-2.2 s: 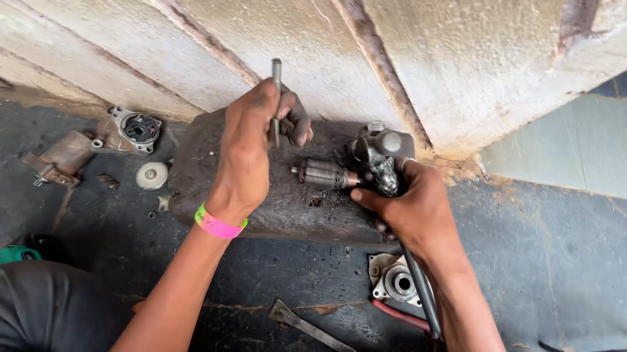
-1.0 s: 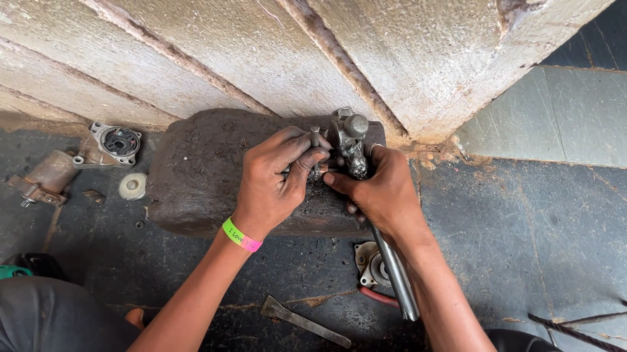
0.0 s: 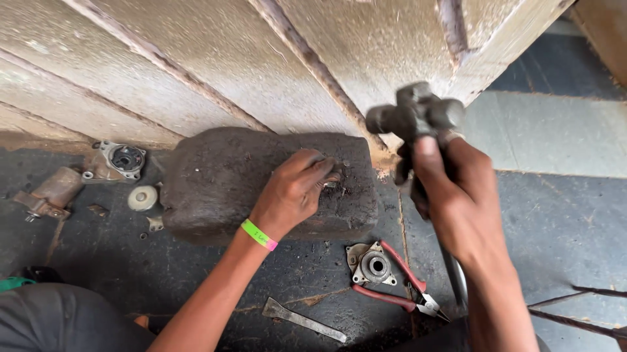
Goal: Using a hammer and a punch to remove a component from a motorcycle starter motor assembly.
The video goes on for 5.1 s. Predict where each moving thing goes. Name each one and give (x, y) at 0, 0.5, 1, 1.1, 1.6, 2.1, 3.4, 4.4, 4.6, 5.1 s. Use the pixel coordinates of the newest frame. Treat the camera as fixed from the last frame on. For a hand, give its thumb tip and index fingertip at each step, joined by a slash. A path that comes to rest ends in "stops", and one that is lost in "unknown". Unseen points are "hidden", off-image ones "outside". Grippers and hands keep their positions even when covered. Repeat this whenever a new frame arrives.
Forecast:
steel ball-peen hammer: (419, 132) (454, 140) (383, 142) (395, 134) (474, 112) (520, 122) (399, 138) (532, 144) (399, 138) (377, 151)
left hand: (317, 178)/(331, 160) (316, 175)/(331, 161) (308, 171)/(326, 157) (309, 171)/(325, 159) (309, 171)/(325, 158) (307, 168)/(323, 159) (314, 172)/(334, 158) (319, 172)/(334, 161) stops
right hand: (416, 141)/(399, 168) (471, 151)/(428, 176) (415, 147)/(392, 178) (396, 150)/(391, 188) (472, 123)/(435, 154) (503, 144)/(452, 171) (406, 158)/(407, 199) (578, 175)/(471, 184) (406, 153)/(414, 203) (380, 169)/(402, 215)

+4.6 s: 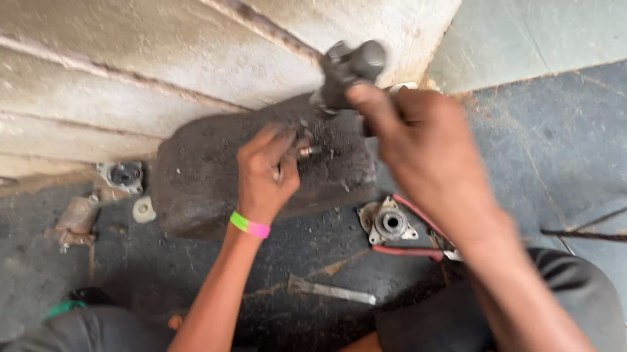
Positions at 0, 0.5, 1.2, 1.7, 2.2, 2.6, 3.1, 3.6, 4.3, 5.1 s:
steel ball-peen hammer: (350, 82) (329, 104) (330, 89) (357, 100) (432, 32) (338, 133) (325, 91) (317, 102) (326, 92) (341, 87)
thin steel punch: (301, 133) (298, 142) (306, 140) (301, 138) (299, 139) (300, 146) (305, 142) (298, 143) (304, 133) (310, 128)
left hand: (292, 142)/(302, 126) (293, 145)/(301, 134) (294, 153)/(300, 136) (282, 153)/(295, 140) (285, 154)/(293, 137) (287, 154)/(294, 139) (295, 151)/(301, 135) (296, 154)/(299, 140) (300, 138)/(315, 126) (302, 141)/(313, 130)
right hand: (360, 97)/(387, 153) (334, 123)/(378, 170) (355, 93)/(372, 142) (382, 106)/(407, 153) (449, 57)/(431, 125) (336, 152)/(391, 185) (334, 107)/(360, 162) (321, 111)/(362, 159) (337, 103)/(363, 155) (355, 102)/(377, 141)

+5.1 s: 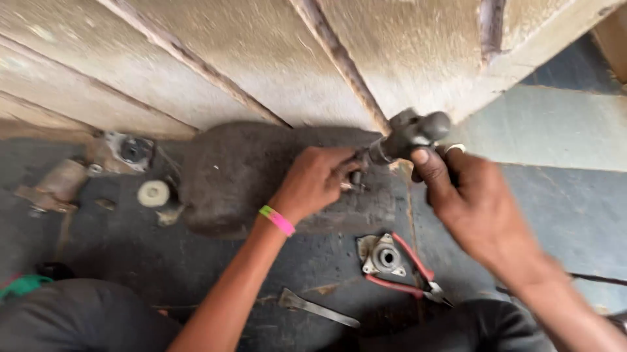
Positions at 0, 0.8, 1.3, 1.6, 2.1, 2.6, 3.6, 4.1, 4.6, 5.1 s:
steel ball-peen hammer: (411, 140) (401, 136) (404, 128) (520, 68) (410, 116) (453, 72) (443, 167) (432, 177) (428, 184) (426, 183)
thin steel punch: (357, 161) (359, 169) (355, 162) (361, 164) (360, 165) (352, 170) (309, 116) (329, 155) (317, 140) (336, 147)
left hand: (346, 171)/(359, 164) (347, 173)/(357, 166) (337, 169)/(354, 163) (345, 175)/(354, 166) (348, 175)/(356, 165) (344, 175)/(356, 166) (322, 135)/(329, 149) (341, 198)/(334, 175) (347, 179)/(324, 154) (346, 193)/(335, 162)
right hand: (425, 157)/(429, 193) (418, 149)/(430, 186) (419, 135)/(436, 183) (501, 118)/(478, 147) (424, 127)/(435, 174) (476, 124)/(465, 120) (426, 163)/(432, 197) (419, 173)/(421, 203) (406, 179)/(414, 203) (402, 185)/(415, 207)

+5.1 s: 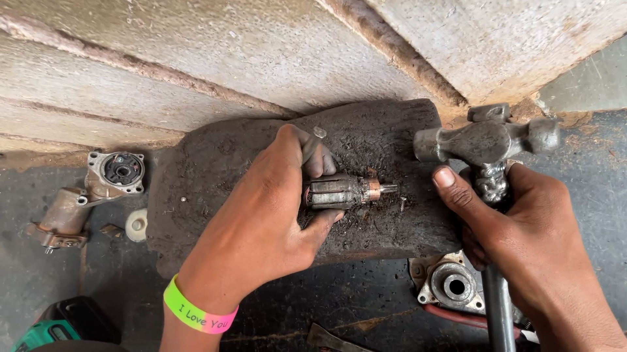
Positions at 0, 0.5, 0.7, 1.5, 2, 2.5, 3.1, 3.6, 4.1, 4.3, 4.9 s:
steel ball-peen hammer: (489, 176) (492, 175) (494, 176) (489, 177) (485, 178) (479, 174) (465, 139) (606, 110) (410, 127) hidden (387, 131)
thin steel punch: (312, 145) (278, 136) (276, 126) (356, 164) (351, 165) (352, 168) (375, 174) (358, 170) stops
left hand: (338, 215)/(309, 173) (339, 205)/(309, 169) (283, 152)/(316, 158) (356, 179)/(374, 158) (358, 176)/(370, 160) (359, 177)/(369, 162) (365, 178)/(377, 160) (339, 182)/(357, 163) (339, 181)/(356, 158) (347, 179)/(355, 163) (341, 180)/(354, 160)
right hand: (445, 182)/(470, 214) (447, 180)/(465, 204) (448, 181)/(465, 205) (442, 182)/(466, 211) (439, 185)/(470, 218) (427, 180)/(460, 210) (483, 148)/(467, 207) (621, 175)/(530, 201) (439, 181)/(494, 235) unknown

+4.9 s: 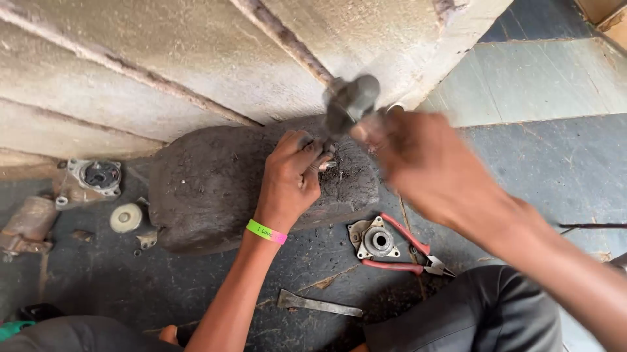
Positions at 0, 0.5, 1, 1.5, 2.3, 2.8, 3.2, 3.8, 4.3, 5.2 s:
steel ball-peen hammer: (353, 108) (369, 104) (411, 65) (547, 186) outside (468, 157) (529, 214) (482, 217) (428, 209) (428, 209)
thin steel punch: (326, 151) (325, 151) (326, 152) (332, 152) (331, 148) (318, 143) (340, 122) (330, 143) (323, 130) (345, 148)
starter motor armature with copper end: (315, 167) (315, 167) (315, 167) (315, 167) (315, 167) (315, 167) (315, 167) (315, 167) (302, 164) (317, 159)
left hand: (315, 159)/(323, 143) (316, 160)/(322, 145) (313, 159)/(321, 146) (317, 163)/(325, 145) (316, 161)/(322, 143) (316, 147)/(326, 136) (342, 135)/(339, 132) (343, 164)/(321, 153) (290, 182)/(299, 143) (303, 168)/(314, 128)
right hand: (378, 115)/(388, 143) (389, 126)/(406, 159) (428, 94)/(430, 133) (416, 85)/(424, 134) (454, 79)/(438, 117) (453, 164)/(432, 202) (494, 194)/(471, 226) (447, 215)/(446, 225) (417, 136)/(427, 127) (355, 134)/(356, 131)

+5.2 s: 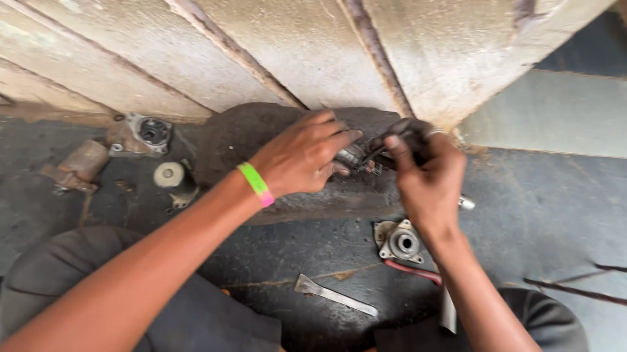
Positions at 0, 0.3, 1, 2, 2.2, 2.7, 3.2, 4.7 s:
thin steel punch: (378, 150) (399, 152) (395, 203) (378, 235) (406, 216) (423, 194) (425, 195) (400, 181)
starter motor armature with copper end: (351, 156) (371, 165) (355, 211) (325, 182) (356, 160) (361, 156) (364, 161) (357, 153)
left hand: (336, 162)/(354, 127) (380, 173)/(377, 170) (365, 99)/(328, 153) (286, 30)/(291, 152) (322, 44)/(384, 126) (378, 112)/(369, 147) (364, 116)/(324, 175) (350, 110)/(299, 178)
right hand: (390, 138)/(391, 137) (421, 135)/(410, 133) (456, 152)/(431, 191) (345, 252)/(364, 252) (370, 221)/(376, 204) (385, 193)/(397, 157) (392, 189)/(391, 172) (410, 163)/(396, 184)

